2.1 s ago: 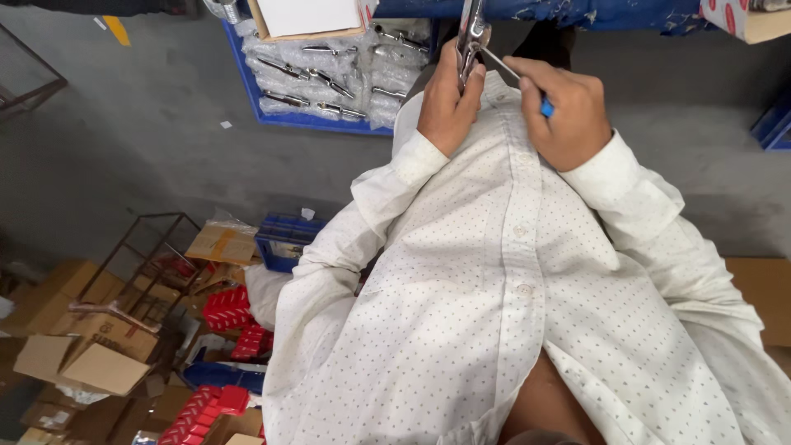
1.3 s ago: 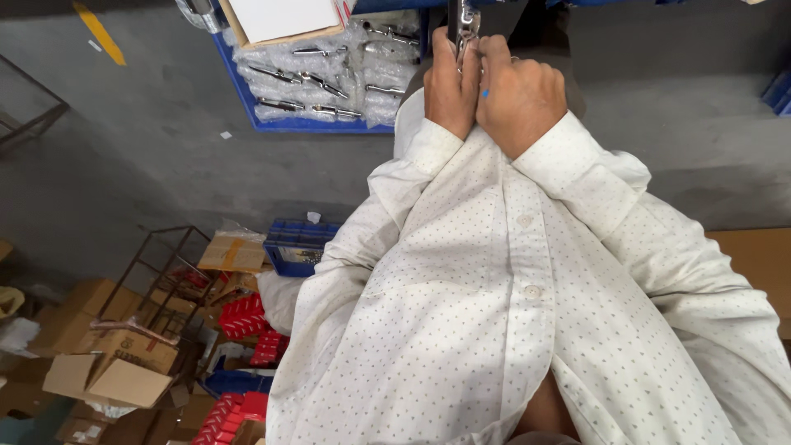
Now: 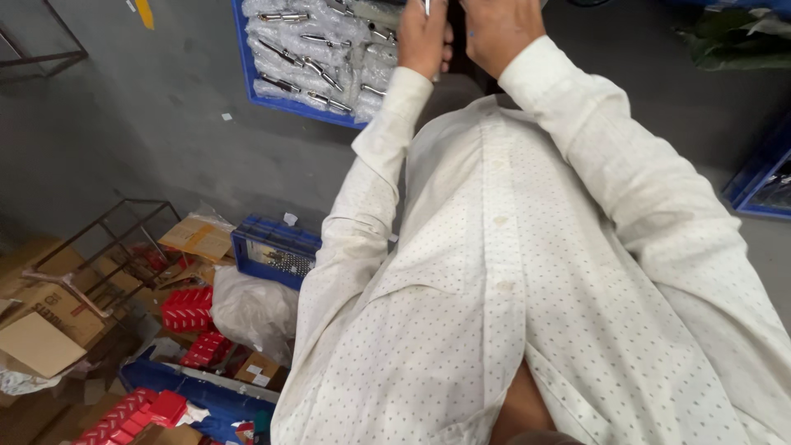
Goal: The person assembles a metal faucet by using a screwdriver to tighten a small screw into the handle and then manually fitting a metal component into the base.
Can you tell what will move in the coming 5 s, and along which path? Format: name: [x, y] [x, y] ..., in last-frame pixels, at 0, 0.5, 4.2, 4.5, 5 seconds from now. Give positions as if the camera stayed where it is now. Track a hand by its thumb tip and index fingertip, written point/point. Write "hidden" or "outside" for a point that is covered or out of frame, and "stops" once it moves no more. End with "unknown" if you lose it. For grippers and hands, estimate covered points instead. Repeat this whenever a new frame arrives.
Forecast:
chrome faucet: [426, 5] outside outside outside outside
blue-handled screwdriver: [470, 17] outside hidden outside [589, 43]
left hand: outside/[442, 12] outside outside outside [421, 2]/outside
right hand: [472, 9]/[465, 0] outside outside outside [577, 35]/[574, 32]

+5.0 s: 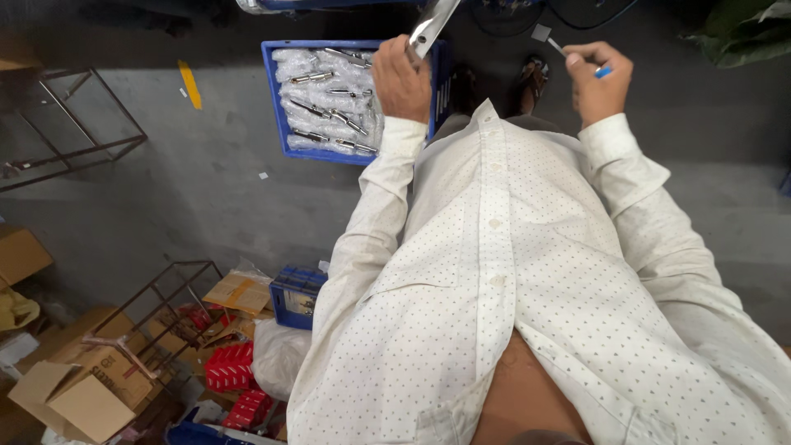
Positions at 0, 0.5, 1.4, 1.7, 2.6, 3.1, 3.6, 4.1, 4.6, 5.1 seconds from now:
chrome faucet: [429, 30] [420, 33] [441, 41] [444, 42] [439, 40] [463, 35] [440, 42] [425, 55] [394, 98] [396, 89]
blue-handled screwdriver: [581, 61] [554, 63] [464, 52] [458, 58] hidden hidden hidden [473, 74] [450, 131] [449, 114]
left hand: [424, 52]/[408, 34] [427, 56]/[418, 40] [450, 40]/[452, 40] [452, 39]/[458, 39] [454, 30]/[471, 42] [472, 31]/[483, 37] [453, 39]/[457, 52] [427, 65]/[449, 57] [424, 95]/[418, 76] [406, 102]/[430, 89]
right hand: [568, 56]/[564, 53] [549, 55]/[543, 49] [460, 50]/[456, 45] [458, 54]/[457, 45] [459, 75]/[454, 39] [480, 57]/[478, 44] [466, 59]/[448, 34] [466, 73]/[455, 58] [447, 125]/[423, 97] [446, 100]/[418, 83]

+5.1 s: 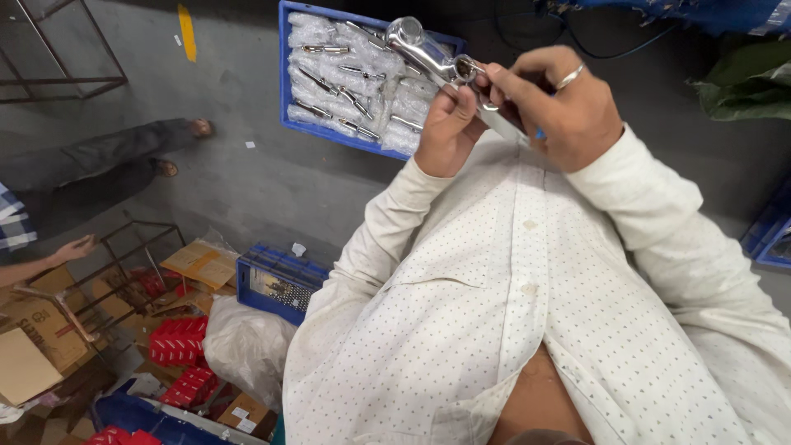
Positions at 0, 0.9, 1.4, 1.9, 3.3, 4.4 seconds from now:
chrome faucet: [455, 74] [457, 90] [454, 78] [455, 90] [453, 74] [484, 19]
blue-handled screwdriver: [517, 109] [503, 142] [516, 130] [505, 145] [517, 124] [654, 78]
left hand: [464, 90]/[487, 83] [491, 98]/[489, 78] [488, 98]/[499, 89] [492, 99]/[492, 81] [487, 99]/[497, 90] [492, 40]/[473, 31]
right hand: [515, 95]/[496, 69] [522, 153]/[502, 98] [522, 121]/[502, 87] [522, 150]/[500, 93] [522, 115]/[503, 80] [648, 64]/[637, 50]

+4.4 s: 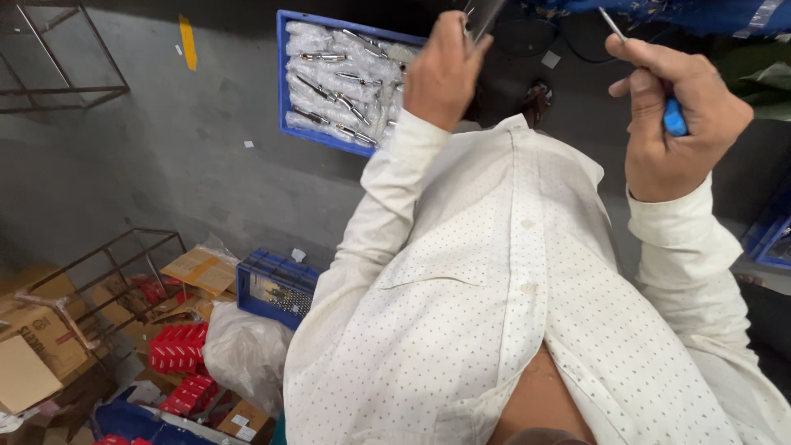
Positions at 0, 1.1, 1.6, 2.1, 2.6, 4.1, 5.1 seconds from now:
chrome faucet: [477, 22] [504, 77] [504, 80] [522, 72] [526, 72] [457, 12] [505, 83]
blue-handled screwdriver: [645, 77] [558, 122] [552, 125] [572, 128] [568, 123] [663, 91] [603, 86]
left hand: [485, 42]/[466, 34] [505, 102]/[534, 71] [507, 103]/[528, 80] [520, 105]/[530, 66] [524, 102]/[534, 91] [466, 35]/outside [500, 103]/[535, 95]
right hand: [639, 63]/[627, 49] [560, 115]/[555, 85] [552, 122]/[547, 97] [561, 117]/[560, 103] [586, 102]/[573, 73] [657, 76]/[651, 71] [593, 88]/[603, 50]

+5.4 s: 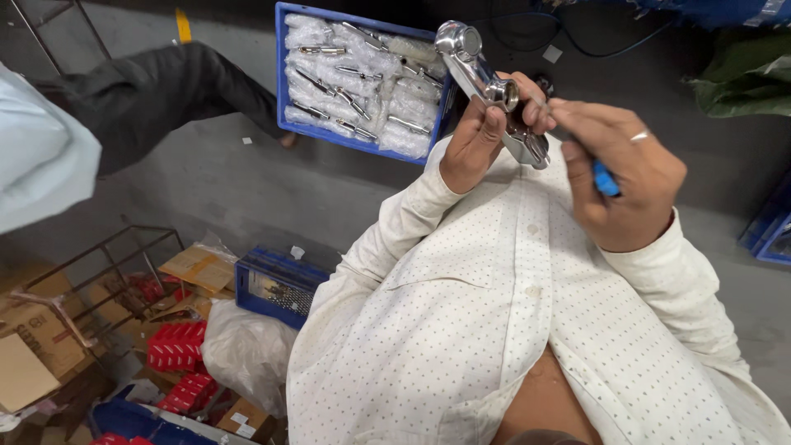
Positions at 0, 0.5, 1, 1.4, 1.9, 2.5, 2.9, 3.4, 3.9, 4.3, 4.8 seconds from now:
chrome faucet: [494, 94] [492, 96] [491, 95] [488, 87] [490, 86] [491, 93] [492, 90] [495, 90] [503, 89] [515, 94] [516, 92]
blue-handled screwdriver: [576, 148] [547, 151] [558, 126] [540, 142] [542, 144] [555, 131] [558, 134] [555, 138] [567, 136] stops
left hand: [495, 113]/[528, 105] [495, 115]/[526, 97] [482, 102]/[525, 112] [488, 103]/[523, 93] [490, 103]/[523, 95] [478, 98]/[522, 109] [479, 96]/[524, 110] [486, 99]/[527, 113] [485, 91]/[531, 119] [495, 93]/[535, 123] [500, 96]/[531, 120]
right hand: [567, 136]/[564, 109] [552, 150]/[543, 120] [554, 117]/[544, 97] [549, 138]/[536, 107] [546, 139]/[539, 109] [566, 117]/[543, 95] [557, 122]/[542, 98] [573, 143]/[545, 100] [593, 138]/[551, 99] [596, 140]/[556, 103] [572, 136]/[556, 110]

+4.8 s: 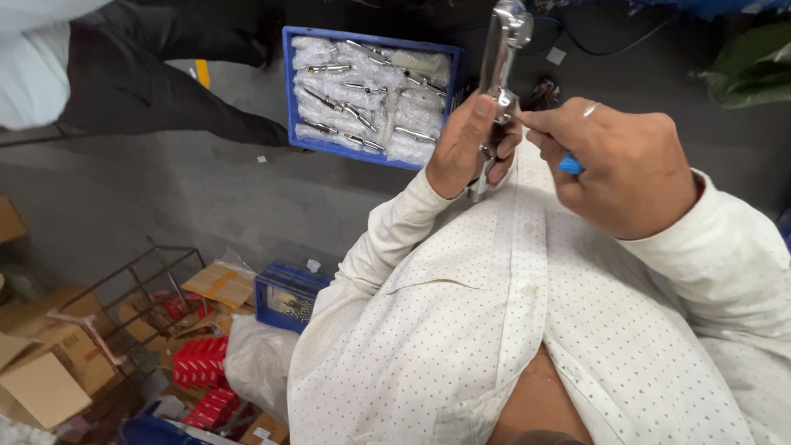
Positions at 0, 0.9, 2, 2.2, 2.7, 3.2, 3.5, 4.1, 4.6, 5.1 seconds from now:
chrome faucet: [497, 99] [519, 89] [483, 101] [481, 101] [480, 98] [490, 86] [481, 78] [485, 78] [485, 64] [491, 68]
blue-handled screwdriver: [546, 142] [572, 132] [604, 137] [552, 163] [517, 137] [516, 107] [515, 87] [556, 83] [588, 80] [562, 99]
left hand: [479, 104]/[515, 126] [517, 106]/[528, 109] [452, 99]/[515, 132] [448, 91]/[504, 138] [446, 81]/[496, 134] [458, 79]/[520, 126] [445, 77]/[502, 106] [454, 75]/[509, 113] [475, 78]/[510, 87] [490, 78]/[501, 91]
right hand: [549, 139]/[530, 115] [547, 118]/[538, 108] [584, 125]/[587, 113] [544, 150]/[539, 134] [521, 128]/[508, 110] [509, 124]/[490, 104] [526, 65]/[524, 66] [553, 115]/[537, 113] [550, 89]/[540, 73] [544, 101]/[537, 82]

